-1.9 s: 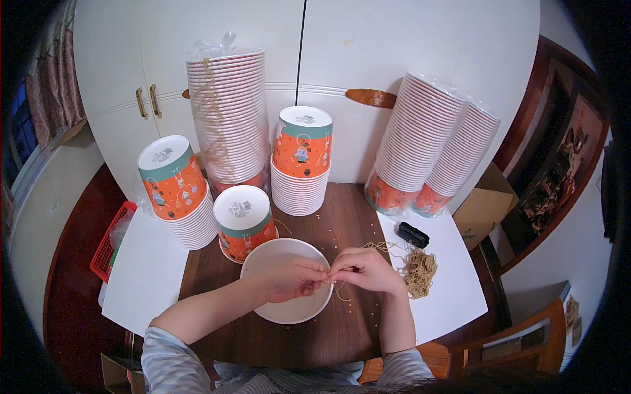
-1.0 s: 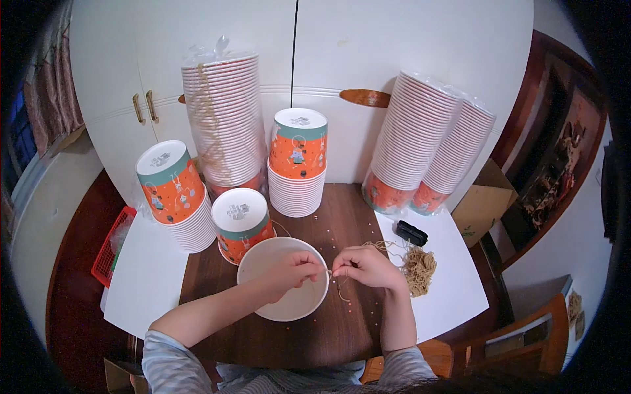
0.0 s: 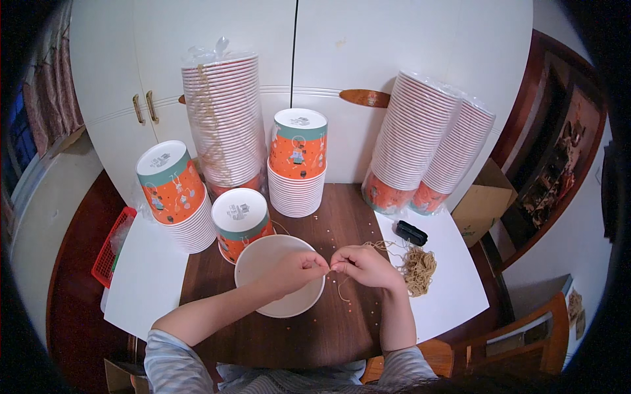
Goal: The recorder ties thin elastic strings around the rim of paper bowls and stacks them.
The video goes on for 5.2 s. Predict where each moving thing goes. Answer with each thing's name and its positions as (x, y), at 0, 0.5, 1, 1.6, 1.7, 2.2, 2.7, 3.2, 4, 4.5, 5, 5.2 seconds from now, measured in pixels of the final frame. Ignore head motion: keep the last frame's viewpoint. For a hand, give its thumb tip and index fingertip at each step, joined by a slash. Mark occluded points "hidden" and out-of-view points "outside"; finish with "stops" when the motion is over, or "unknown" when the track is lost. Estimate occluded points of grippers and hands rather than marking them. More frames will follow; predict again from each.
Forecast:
orange paper bowl: (280, 276) (279, 275) (282, 277) (282, 277) (283, 277) (281, 277) (281, 277) (283, 277) (290, 272) (292, 272) (287, 268) (295, 269)
thin tan string: (339, 287) (339, 287) (337, 286) (341, 286) (339, 286) (349, 282) (353, 278) (357, 282) (336, 295) (346, 285) stops
left hand: (325, 270)/(325, 274) (322, 268)/(321, 270) (324, 271)/(323, 270) (332, 271)/(326, 269) (332, 273)/(325, 272) (331, 281)/(327, 275) (329, 276)/(326, 273) (329, 280)/(326, 277) (305, 315)/(303, 312) (296, 317)/(298, 312) (281, 311)/(289, 306) (280, 310)/(289, 305)
right hand: (335, 268)/(336, 265) (333, 271)/(334, 269) (334, 272)/(335, 271) (339, 264)/(336, 252) (338, 266)/(333, 249) (355, 259)/(358, 244) (355, 254)/(360, 239) (366, 261)/(371, 245) (334, 295)/(336, 288) (325, 317)/(327, 317) (313, 316)/(312, 318) (309, 315)/(306, 316)

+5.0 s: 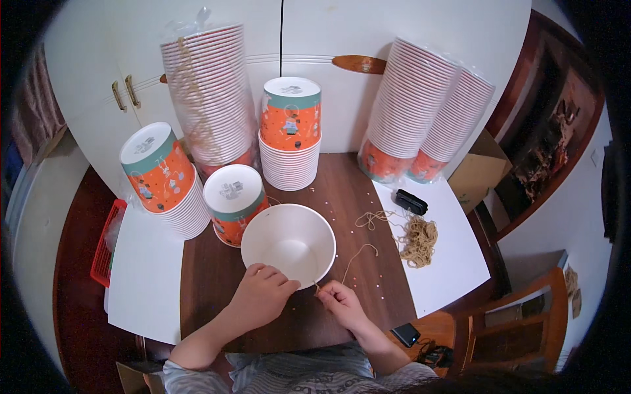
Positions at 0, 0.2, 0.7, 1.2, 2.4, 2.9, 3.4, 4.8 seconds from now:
orange paper bowl: (288, 246) (297, 247) (302, 249) (308, 252) (309, 249) (307, 248) (301, 247) (284, 272)
thin tan string: (349, 263) (349, 264) (346, 272) (339, 293) (347, 285) (362, 304) (386, 298) (349, 290)
left hand: (286, 293)/(294, 286) (285, 292)/(294, 286) (309, 304)/(304, 295) (308, 297)/(305, 297) (307, 293)/(309, 294) (265, 285)/(267, 275) (269, 283)/(273, 274) (235, 264)/(239, 267)
right hand: (318, 294)/(317, 296) (314, 294)/(311, 295) (311, 303)/(309, 297) (315, 317)/(317, 312) (315, 320)/(313, 314) (386, 309)/(387, 299) (445, 308)/(443, 308) (380, 232)/(343, 226)

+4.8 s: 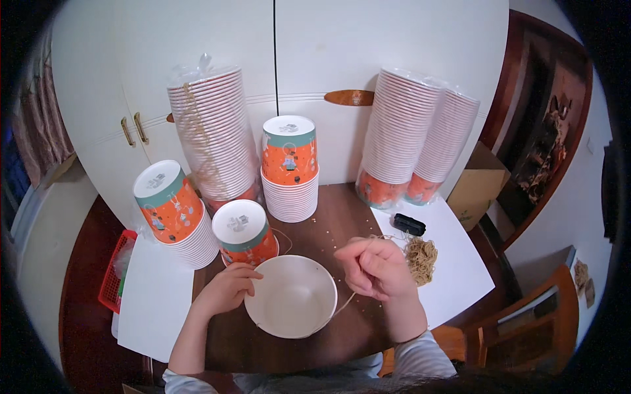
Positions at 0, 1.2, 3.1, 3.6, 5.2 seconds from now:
orange paper bowl: (291, 296) (293, 313) hidden (289, 321) (291, 321)
thin tan string: (345, 303) (342, 287) (300, 319) (299, 321) (312, 308)
left hand: (245, 290)/(249, 293) (299, 279)/(302, 275) unknown
right hand: (370, 252)/(337, 248) (333, 261)/(326, 258) (328, 307)/(317, 299) (326, 311)/(317, 305) (331, 298)/(324, 293)

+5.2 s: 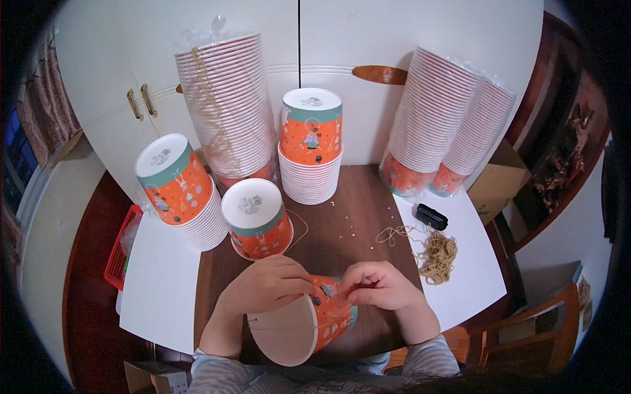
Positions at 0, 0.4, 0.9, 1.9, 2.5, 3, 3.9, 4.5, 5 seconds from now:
orange paper bowl: (301, 321) (302, 324) (300, 322) (299, 323) (296, 322) (295, 323) (301, 322) (303, 321) (285, 292)
thin tan string: (325, 309) (331, 297) (330, 287) (315, 298) (300, 329) (297, 332) (330, 307) (315, 330) (327, 299)
left hand: (302, 295)/(310, 290) (317, 305)/(324, 285) (315, 295)/(319, 286) (315, 298)/(307, 288) (310, 289)/(307, 283) (313, 293)/(309, 286) (337, 283)/(329, 279) (350, 274)/(345, 268) (324, 305)/(327, 296)
right hand: (347, 299)/(340, 294) (344, 289)/(340, 277) (353, 281)/(352, 272) (324, 291)/(320, 282) (327, 312)/(323, 307) (324, 314)/(321, 307) (345, 313)/(342, 305) (354, 304)/(341, 306) (345, 293)/(337, 289)

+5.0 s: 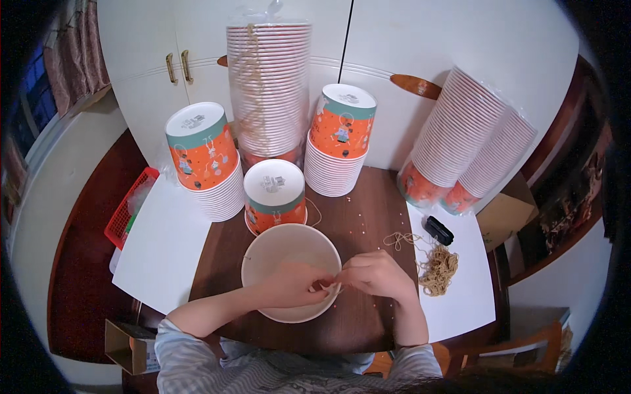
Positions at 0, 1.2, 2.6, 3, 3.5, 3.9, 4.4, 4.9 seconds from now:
thin tan string: (330, 287) (309, 284) (324, 264) (326, 260) stops
left hand: (327, 292)/(330, 285) (321, 258)/(323, 262) (333, 252)/(337, 241) (339, 264)/(340, 260) (339, 255)/(340, 258) (338, 250)/(339, 252) stops
right hand: (349, 283)/(342, 278) (349, 288)/(344, 281) (342, 271)/(341, 265) (342, 250)/(345, 245) (346, 260)/(343, 245) (346, 257)/(349, 247) (342, 259)/(339, 247) (340, 255)/(341, 251)

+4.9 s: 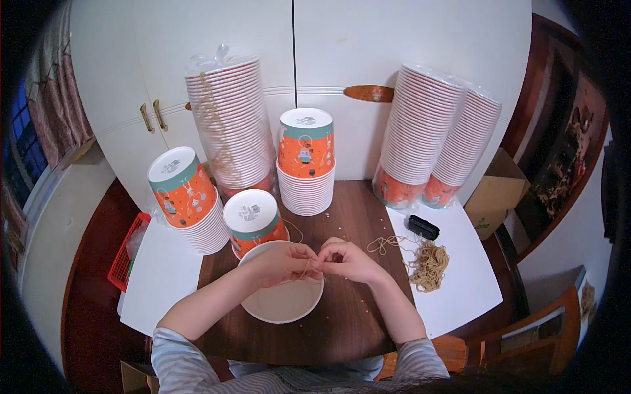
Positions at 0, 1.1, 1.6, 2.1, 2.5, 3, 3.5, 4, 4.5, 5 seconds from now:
left hand: (316, 261)/(318, 265) (311, 268)/(308, 265) (315, 267)/(310, 269) (315, 274)/(314, 278) (315, 272)/(313, 274) (317, 271)/(313, 268) (313, 274)/(311, 272) (313, 276)/(312, 275) (316, 277)/(312, 276) (313, 269)/(315, 266)
right hand: (320, 268)/(321, 264) (316, 276)/(320, 265) (319, 267)/(324, 257) (319, 267)/(325, 256) stops

